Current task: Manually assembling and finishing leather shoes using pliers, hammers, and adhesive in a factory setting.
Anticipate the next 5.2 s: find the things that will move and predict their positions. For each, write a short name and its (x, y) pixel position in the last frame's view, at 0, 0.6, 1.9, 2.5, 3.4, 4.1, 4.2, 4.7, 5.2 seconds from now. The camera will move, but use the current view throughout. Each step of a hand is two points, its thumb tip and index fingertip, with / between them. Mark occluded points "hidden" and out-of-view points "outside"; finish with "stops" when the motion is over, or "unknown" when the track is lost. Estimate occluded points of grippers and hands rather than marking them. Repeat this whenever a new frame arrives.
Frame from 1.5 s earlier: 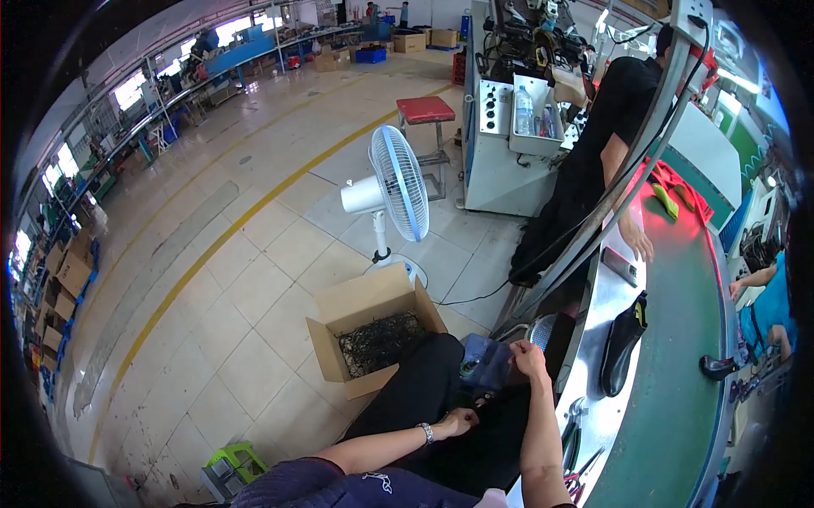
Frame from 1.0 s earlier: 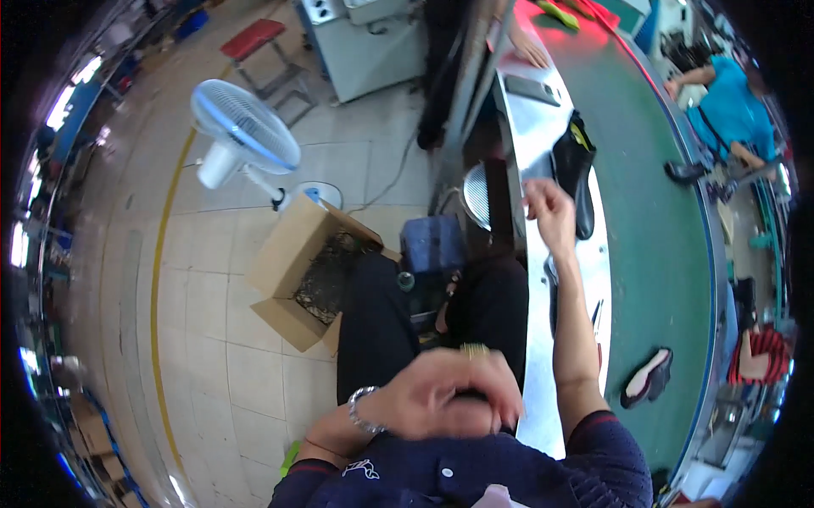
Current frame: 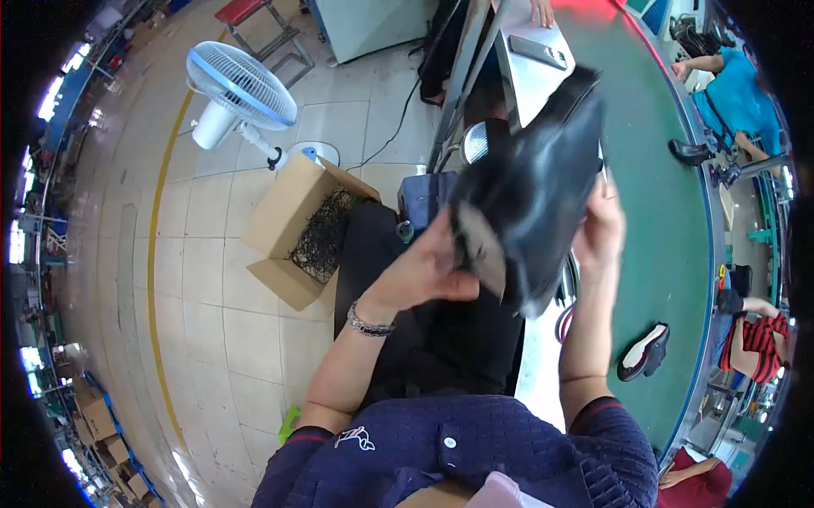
black leather shoe on a last: (532, 197) (421, 255) (427, 282) (422, 283) (410, 273) (398, 269) stops
green-handled pliers: (568, 271) (568, 271) (446, 237) (458, 240) (422, 211) (419, 199) (488, 187) hidden hidden
left hand: (464, 278)/(468, 199) (433, 326)/(391, 237) (404, 205)/(413, 188) (402, 202)/(416, 188) (401, 204)/(412, 183) (376, 205)/(379, 170) (344, 193)/(346, 151) unknown
right hand: (596, 182)/(591, 153) (458, 326)/(469, 256) (445, 240)/(445, 219) (463, 262)/(453, 218) (446, 235)/(421, 180) (448, 231)/(430, 175) (489, 227)/(494, 178) (564, 245)/(581, 218) (528, 291)/(540, 285)

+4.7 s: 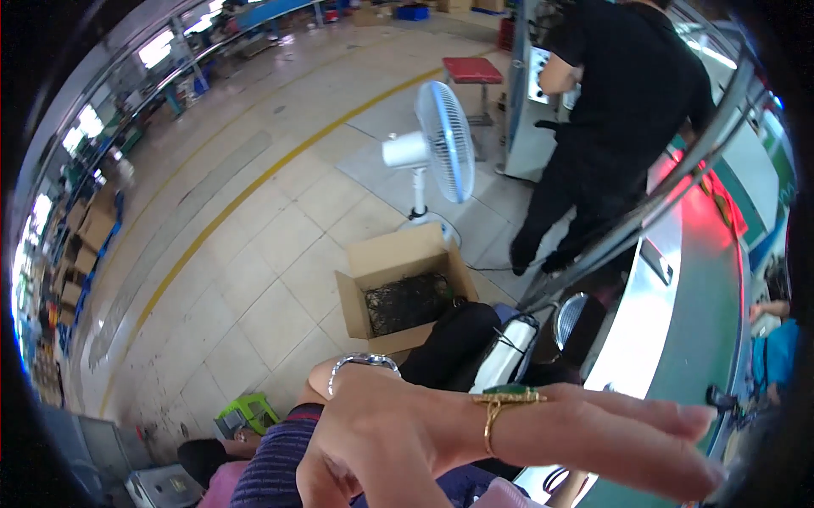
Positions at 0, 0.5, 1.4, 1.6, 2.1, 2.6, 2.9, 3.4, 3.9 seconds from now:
black leather shoe on a last: (505, 358) (505, 358) (505, 358) (505, 358) (501, 378) (506, 379) (508, 379) (505, 385) (573, 365)
green-handled pliers: hidden hidden (590, 416) (590, 416) (590, 416) (590, 416) (590, 416) (590, 416) (605, 424)
red-handled scissors: hidden hidden (553, 439) (528, 432) (513, 421) (505, 449) (578, 470) (556, 496) (544, 501)
left hand: outside outside (436, 309)/(443, 275) (509, 339)/(503, 303) (520, 345)/(515, 341) (541, 361)/(536, 352) (443, 275)/(440, 259) (539, 343)/(544, 323) (575, 346)/(579, 345)
right hand: (588, 430)/(614, 415) (557, 439)/(563, 441) (566, 441)/(538, 436) (550, 443)/(495, 446) (532, 414)/(493, 446) (534, 432)/(487, 447) (569, 464)/(570, 467) (580, 466)/(594, 465) (595, 424)/(600, 421)

